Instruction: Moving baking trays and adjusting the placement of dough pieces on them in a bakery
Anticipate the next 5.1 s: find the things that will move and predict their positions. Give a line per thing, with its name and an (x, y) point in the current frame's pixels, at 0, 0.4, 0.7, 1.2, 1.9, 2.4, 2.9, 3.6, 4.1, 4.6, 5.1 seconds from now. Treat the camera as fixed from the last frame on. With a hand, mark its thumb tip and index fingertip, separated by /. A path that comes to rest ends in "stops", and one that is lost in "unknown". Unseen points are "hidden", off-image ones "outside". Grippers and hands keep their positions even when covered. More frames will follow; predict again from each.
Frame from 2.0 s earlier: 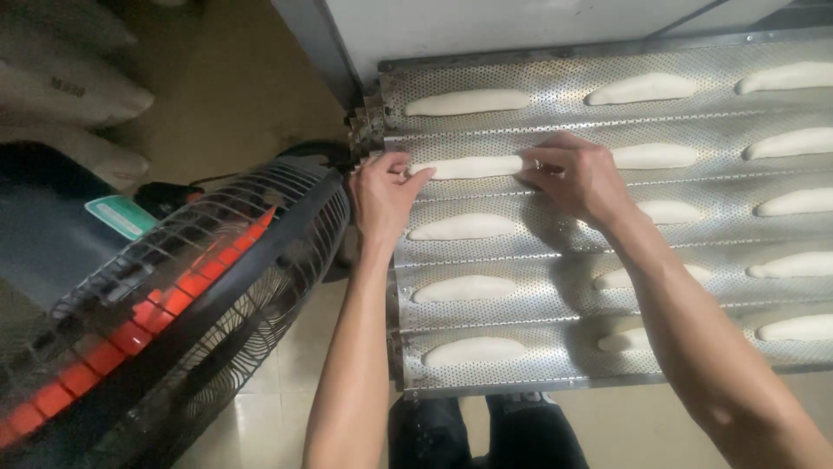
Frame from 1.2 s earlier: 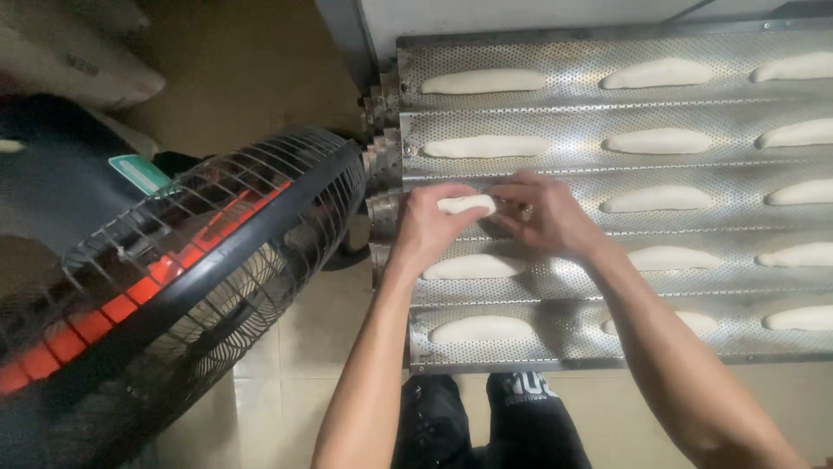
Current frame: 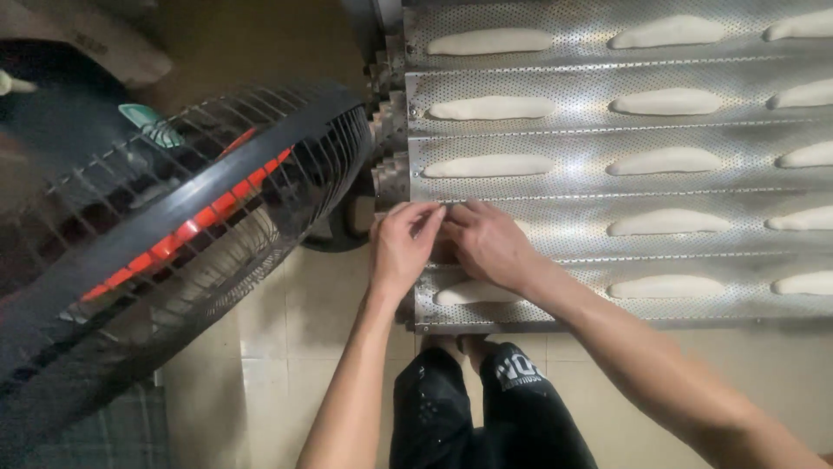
dough piece: (478, 293) (478, 293) (478, 293) (478, 293) (472, 287) (485, 290) (500, 300) (491, 280) stops
dough piece: (668, 33) (668, 33) (668, 33) (668, 33) hidden hidden hidden (647, 35) outside (662, 31) (667, 27)
left hand: (444, 208)/(443, 208) (486, 237)/(476, 224) (465, 229)/(464, 215) (445, 232)/(428, 218) (487, 295)/(480, 279) (459, 291)/(455, 276) (454, 288)/(439, 274) outside/(632, 21) outside (611, 36)/(598, 28) (663, 60)/(650, 86)
right hand: (456, 248)/(448, 240) (500, 242)/(482, 221) (523, 233)/(519, 211) (541, 237)/(540, 223) (506, 302)/(490, 277) (533, 300)/(531, 283) (573, 288)/(570, 269) (625, 56)/(623, 41) (721, 8)/outside (722, 37)/(717, 19) (641, 117)/(645, 105)

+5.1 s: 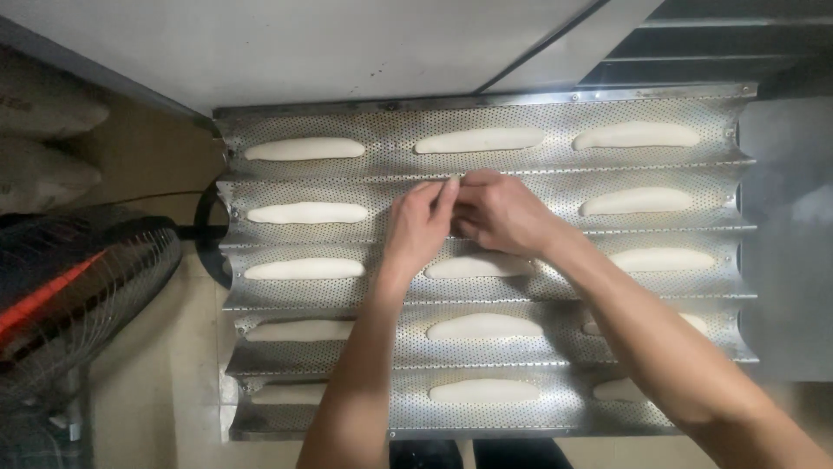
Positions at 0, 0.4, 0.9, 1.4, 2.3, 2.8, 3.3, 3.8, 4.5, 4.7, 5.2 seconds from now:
dough piece: (463, 212) (480, 200) (480, 205) (476, 207) stops
dough piece: (484, 391) (484, 391) (484, 391) (484, 391) (484, 391) (484, 391) (484, 391) (484, 391) (484, 391) (465, 403) (483, 419)
left hand: (455, 183)/(460, 199) (486, 204)/(474, 186) (438, 205)/(434, 193) (427, 213)/(408, 201) (460, 269)/(460, 254) (426, 274)/(404, 260) (470, 328)/(475, 324) (466, 346)/(469, 326) (436, 377)/(431, 361) (464, 397)/(464, 381) (483, 425)/(479, 397)
right hand: (458, 225)/(461, 214) (506, 217)/(499, 194) (535, 211)/(534, 193) (516, 231)/(515, 220) (507, 277)/(499, 247) (523, 286)/(525, 269) (479, 349)/(472, 330) (500, 355)/(496, 324) (463, 407)/(454, 389) (461, 409)/(461, 396) (510, 430)/(501, 396)

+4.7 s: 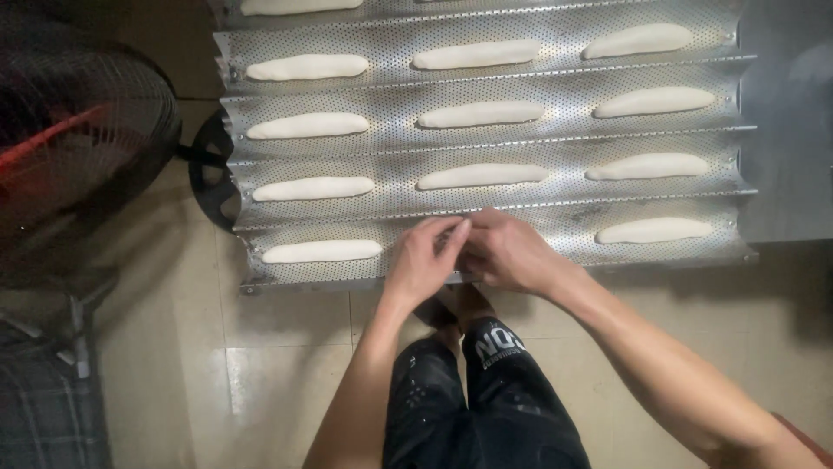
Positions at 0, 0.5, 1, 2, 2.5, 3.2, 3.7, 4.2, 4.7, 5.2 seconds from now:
dough piece: (471, 245) (490, 232) (474, 240) (467, 234) stops
left hand: (471, 229)/(470, 225) (490, 239)/(485, 221) (445, 242)/(422, 237) outside outside outside (675, 16)/(653, 11) (620, 29)/(599, 29) (617, 45)/(600, 50) (680, 87)/(656, 83)
right hand: (467, 262)/(466, 249) (517, 249)/(506, 224) (523, 248)/(524, 235) outside outside (617, 50)/(609, 40) (673, 42)/(666, 25) (721, 28)/(719, 11) (656, 92)/(646, 80) (679, 109)/(672, 93)

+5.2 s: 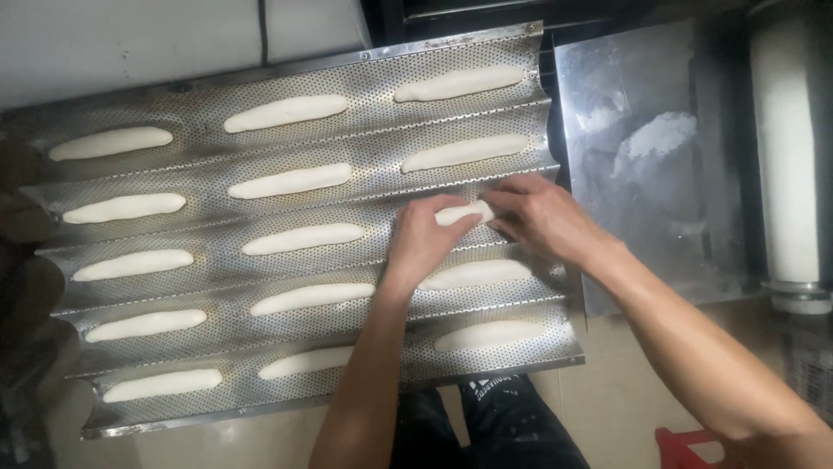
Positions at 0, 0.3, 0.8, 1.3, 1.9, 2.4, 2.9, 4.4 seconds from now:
dough piece: (465, 214) (488, 200) (478, 211) stops
dough piece: (475, 274) (475, 274) (475, 274) (452, 292) (488, 276) (483, 269) (492, 265) (492, 265)
dough piece: (491, 335) (491, 335) (491, 335) (491, 335) (491, 335) (491, 335) (474, 336) (486, 365)
left hand: (475, 218)/(465, 203) (460, 195)/(460, 192) (434, 221)/(407, 217) (445, 272)/(453, 283) (482, 296)/(472, 265) (453, 285)/(425, 278) (460, 335)/(467, 333) (286, 465)/(293, 441)
right hand: (493, 225)/(486, 209) (511, 210)/(497, 188) (524, 218)/(523, 201) (457, 301)/(455, 291) (517, 291)/(507, 262) (536, 277)/(534, 260) (463, 354)/(463, 344) (351, 397)/(341, 365)

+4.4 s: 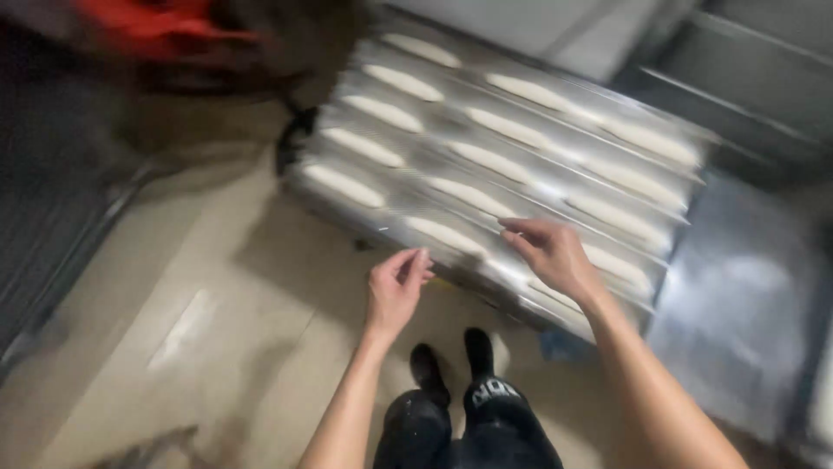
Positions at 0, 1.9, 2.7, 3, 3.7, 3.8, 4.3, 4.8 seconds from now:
perforated baguette tray with dough: hidden (353, 334) (503, 236) (504, 188) stops
dough piece: hidden (422, 70) (422, 70) (422, 70) (436, 59) (428, 59) (441, 60) (440, 64)
left hand: (424, 257)/(427, 253) (288, 465)/(269, 432) (357, 254)/(330, 265) (348, 131)/(344, 120) (434, 35)/(432, 57) (433, 57)/(431, 60) (425, 38)/(426, 45) (411, 45)/(412, 50)
right hand: (501, 239)/(500, 223) (557, 322)/(558, 330) (697, 303)/(674, 328) (586, 171)/(591, 165) (423, 64)/(432, 54) (434, 72)/(439, 59) (462, 71)/(471, 65) (476, 92)/(477, 76)

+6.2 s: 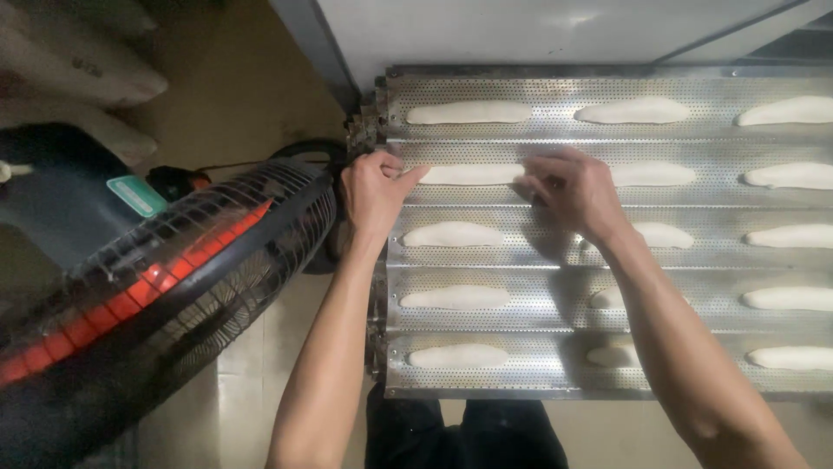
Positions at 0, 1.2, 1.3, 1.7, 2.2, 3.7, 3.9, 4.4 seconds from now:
dough piece: (453, 234) (461, 234) (463, 234) (464, 232) (469, 239) stops
dough piece: (456, 298) (456, 298) (456, 298) (456, 298) (440, 289) (462, 310) stops
left hand: (426, 172)/(400, 166) (436, 239)/(434, 219) (430, 233)/(431, 217) (426, 236)/(414, 222) (430, 290)/(435, 288) (424, 346)/(418, 333) (454, 356)/(457, 350) (462, 373)/(457, 350)
right hand: (525, 179)/(524, 166) (492, 244)/(492, 227) (491, 244)/(492, 227) (518, 242)/(514, 226) (433, 311)/(434, 300) (438, 364)/(429, 355) (448, 379)/(446, 361) (486, 388)/(484, 353)

